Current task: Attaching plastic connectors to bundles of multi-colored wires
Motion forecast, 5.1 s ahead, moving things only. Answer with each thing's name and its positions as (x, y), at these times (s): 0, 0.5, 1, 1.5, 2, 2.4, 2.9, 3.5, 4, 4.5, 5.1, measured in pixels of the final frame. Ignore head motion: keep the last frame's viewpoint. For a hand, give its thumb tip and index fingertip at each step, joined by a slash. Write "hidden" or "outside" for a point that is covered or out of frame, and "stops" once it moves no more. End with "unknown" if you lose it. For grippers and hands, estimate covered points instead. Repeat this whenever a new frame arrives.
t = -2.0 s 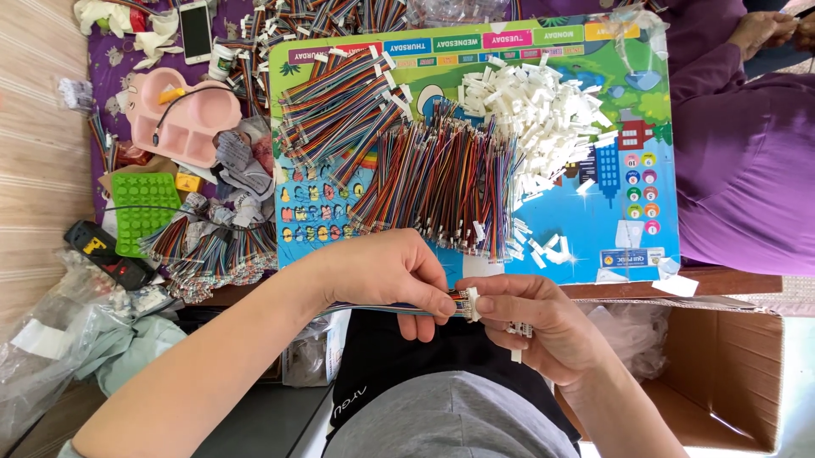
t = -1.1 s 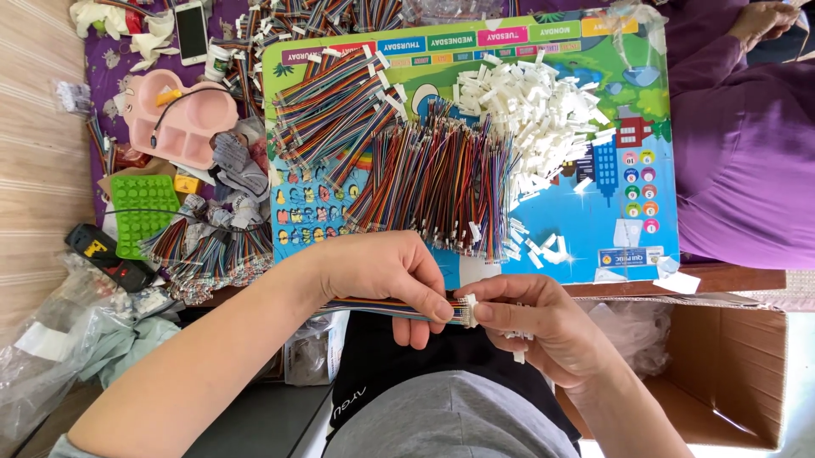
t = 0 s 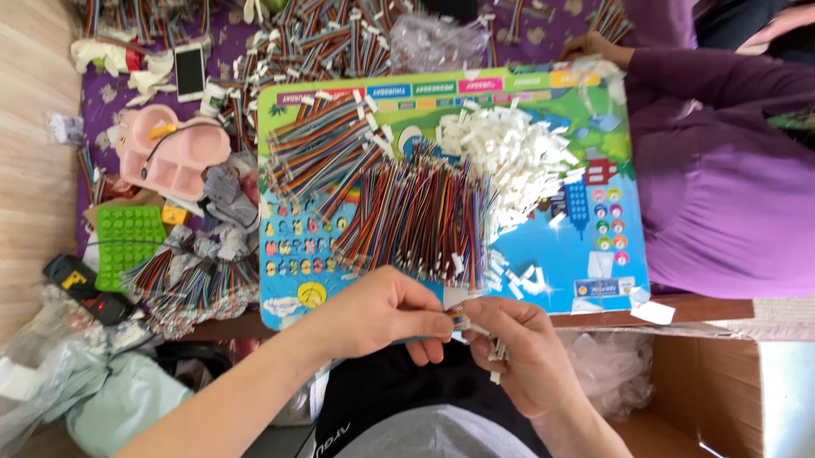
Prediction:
multi-colored wire ribbon: (397, 336) (402, 343) (400, 336) (394, 317) (384, 331) (366, 344) (366, 344) (366, 335) (382, 326) (383, 331) (399, 310)
small white plastic connector: (461, 317) (464, 302) (457, 303) (450, 305) (444, 306) (449, 314) (446, 320) (448, 317) (444, 315) (445, 319) (443, 298)
handful of white plastic connectors: (497, 352) (488, 349) (477, 352) (467, 337) (478, 345) (495, 339) (496, 344) (496, 351) (496, 353) (489, 340) (482, 350)
left hand: (455, 329)/(446, 346) (457, 310)/(459, 331) (453, 311)/(447, 339) (434, 303)/(433, 329) (429, 318)/(438, 325) (421, 329)/(420, 342) (425, 332)/(419, 347) (426, 328)/(413, 345) (431, 327)/(417, 343) (429, 326)/(424, 347) (426, 308)/(403, 322)
right hand: (467, 308)/(463, 323) (474, 300)/(449, 293) (457, 291)/(452, 310) (454, 281)/(436, 287) (443, 320)/(432, 300) (454, 316)/(438, 304) (453, 323)/(439, 308) (454, 321)/(443, 306) (452, 319)/(447, 310) (447, 322)/(446, 320) (448, 303)/(448, 295)

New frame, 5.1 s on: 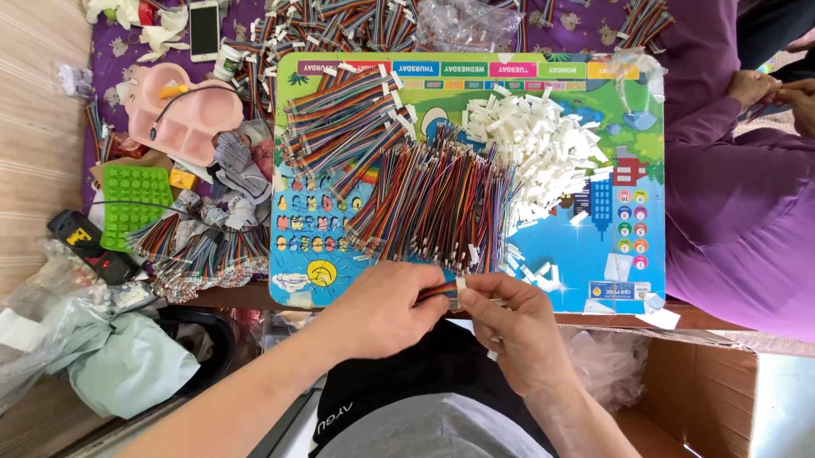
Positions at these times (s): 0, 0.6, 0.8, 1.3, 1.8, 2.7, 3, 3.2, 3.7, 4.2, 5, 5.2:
multi-colored wire ribbon: hidden hidden hidden (411, 229) (432, 217) (426, 320) (439, 349) (435, 356) (434, 358) (423, 364) (415, 345) (413, 342)
handful of white plastic connectors: (495, 346) (523, 322) (511, 324) (447, 311) hidden hidden (515, 318) (511, 318) (510, 334) (500, 334) (495, 331) (495, 316)
left hand: (443, 300)/(418, 312) (387, 188)/(376, 170) (396, 268)/(366, 258) (408, 268)/(398, 289) (444, 281)/(452, 279) (455, 266)/(459, 269) (480, 309)/(480, 321) (477, 313)/(484, 314) (472, 316)/(478, 317) (465, 321)/(466, 325) (459, 304)/(468, 309) (452, 301)/(465, 301)
right hand: (465, 296)/(465, 288) (509, 269)/(492, 277) (493, 279)/(478, 285) (418, 268)/(418, 284) (432, 298)/(441, 323) (482, 307)/(463, 318) (475, 268)/(494, 312) (475, 273)/(472, 294) (474, 279)/(469, 305) (466, 274)/(477, 325) (491, 261)/(452, 292) (494, 284)/(463, 262)

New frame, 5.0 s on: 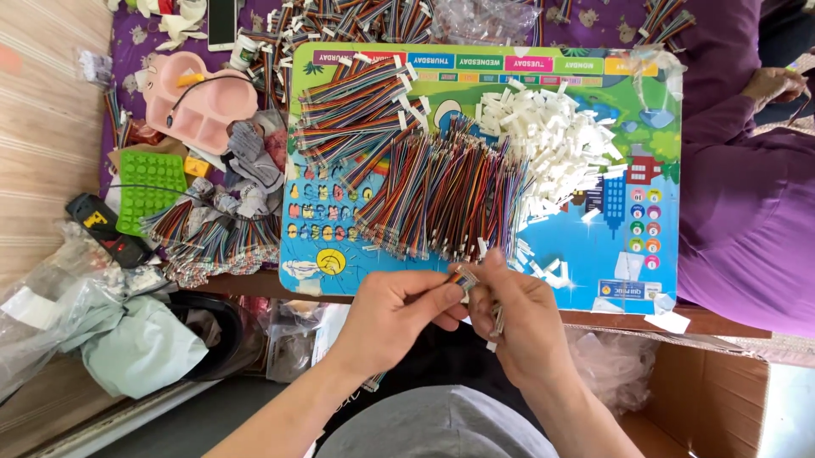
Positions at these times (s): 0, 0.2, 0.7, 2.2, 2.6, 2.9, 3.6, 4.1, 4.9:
multi-colored wire ribbon: (415, 331) (414, 328) (425, 327) (413, 334) (394, 325) (392, 319) stops
handful of white plastic connectors: (495, 321) (497, 308) (496, 285) hidden (516, 333) (514, 331) (517, 335) (512, 334) (510, 325)
left hand: (460, 292)/(469, 298) (453, 289)/(467, 290) (461, 294)/(469, 287) (465, 331)/(470, 335) (452, 319)/(450, 329) (451, 317)/(449, 326) (449, 318)/(443, 330) stops
right hand: (494, 251)/(455, 281) (496, 276)/(467, 254) (488, 263)/(472, 242) (470, 309)/(460, 299) (478, 313)/(467, 299) (477, 310)/(466, 297) (475, 313)/(465, 299) (476, 312)/(467, 298) (476, 317)/(468, 313)

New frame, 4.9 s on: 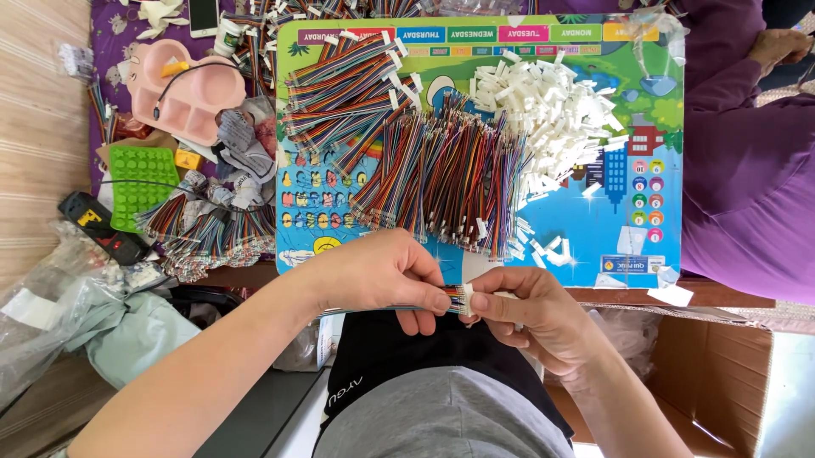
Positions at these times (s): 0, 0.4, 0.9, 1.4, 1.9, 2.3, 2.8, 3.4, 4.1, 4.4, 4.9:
multi-colored wire ribbon: (392, 307) (400, 309) (404, 300) (409, 301) (407, 298) (405, 300) (407, 300) (396, 273) (350, 143) stops
multi-colored wire ribbon: hidden hidden hidden hidden hidden hidden hidden hidden (426, 197) (428, 207) (420, 236)
small white plastic connector: (467, 298) (470, 302) (476, 290) (479, 292) (468, 288) (470, 287) (471, 293) (448, 271) (370, 96) stops
handful of white plastic connectors: (509, 309) (510, 302) (519, 316) (519, 311) (508, 298) (506, 297) (506, 300) (488, 290) (451, 282) (463, 288) (485, 298)
left hand: (450, 307)/(440, 320) (453, 311)/(443, 324) (458, 300)/(446, 314) (458, 306)/(447, 318) (454, 304)/(444, 317) (462, 297)/(453, 314) (457, 298)/(441, 319) (433, 269)/(427, 279) (421, 243)/(411, 248) (438, 271)/(453, 261) (450, 259)/(458, 254)
right hand: (475, 302)/(467, 298) (475, 308)/(469, 302) (479, 297)/(473, 285) (479, 304)/(470, 295) (469, 295)/(463, 291) (471, 291)/(466, 286) (467, 296)/(465, 292) (458, 281)/(453, 271) (432, 247)/(435, 262) (440, 268)/(438, 277) (452, 294)/(457, 311)

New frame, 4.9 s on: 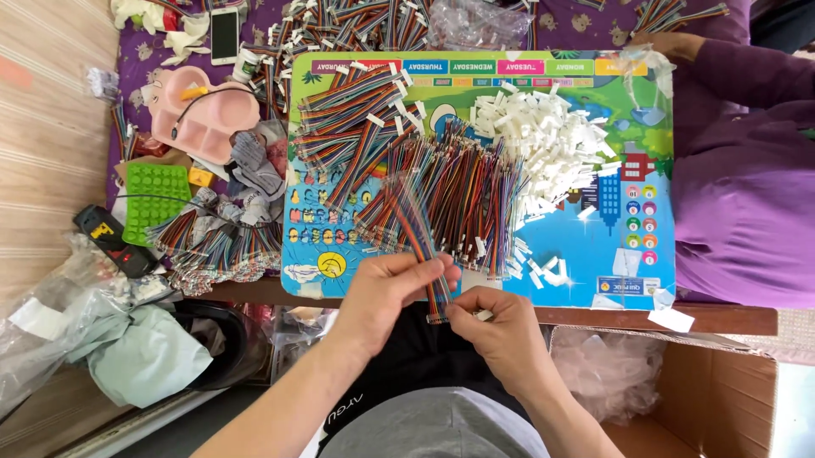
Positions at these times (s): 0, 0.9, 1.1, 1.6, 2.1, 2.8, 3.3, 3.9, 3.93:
multi-colored wire ribbon: (422, 252) (436, 347) (436, 347) (424, 343) (425, 347) (414, 329) (411, 338) (402, 338) (402, 338)
handful of white plastic connectors: (484, 314) (496, 304) (498, 305) (504, 308) (508, 315) (514, 325) (509, 338) (522, 344) (522, 345)
left hand: (449, 274)/(458, 270) (476, 304)/(471, 309) (476, 305)/(466, 315) (476, 298)/(474, 311) (481, 310)/(459, 333) (463, 291)/(470, 295) (464, 316)/(473, 323) (464, 331)/(463, 340) (464, 331)/(462, 340)
right hand: (452, 310)/(456, 326) (479, 270)/(476, 297) (476, 275)/(460, 281) (491, 269)/(469, 278) (471, 282)/(462, 286) (495, 280)/(468, 292) (480, 309)/(469, 290) (486, 325)/(478, 311) (487, 324)/(479, 311)

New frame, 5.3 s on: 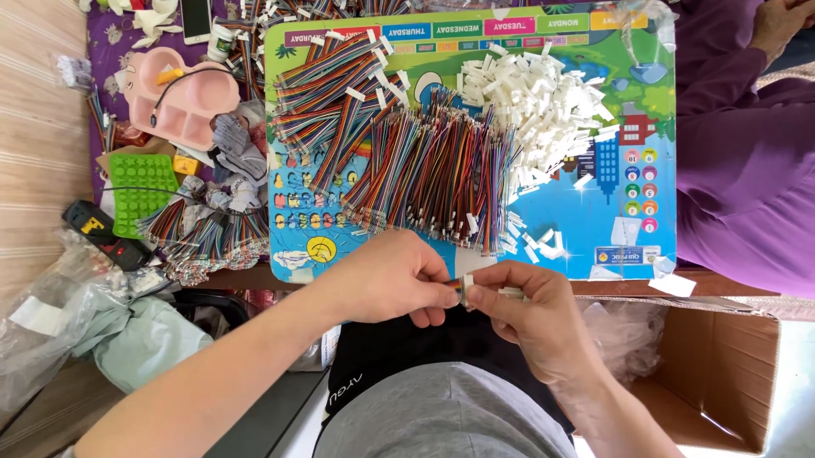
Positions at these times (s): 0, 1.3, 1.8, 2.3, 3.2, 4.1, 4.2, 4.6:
multi-colored wire ribbon: (405, 299) (374, 288) (320, 147) stops
multi-colored wire ribbon: hidden hidden hidden (422, 183) (421, 305) (417, 335) stops
small white plastic connector: (467, 289) (428, 291) (359, 115) stops
handful of white plastic connectors: (511, 294) (472, 297) (486, 302) (446, 269) hidden hidden hidden (490, 282)
left hand: (455, 301)/(440, 316) (417, 284)/(417, 292) (392, 214)/(358, 209) (422, 250)/(403, 225) (453, 254)/(457, 255) (462, 295)/(458, 301) stops
right hand: (471, 291)/(472, 286) (441, 290)/(440, 285) (469, 265)/(453, 269) (424, 245)/(414, 251) (480, 256)/(451, 262) (460, 243)/(456, 277) (453, 241)/(459, 280) (460, 236)/(478, 286)

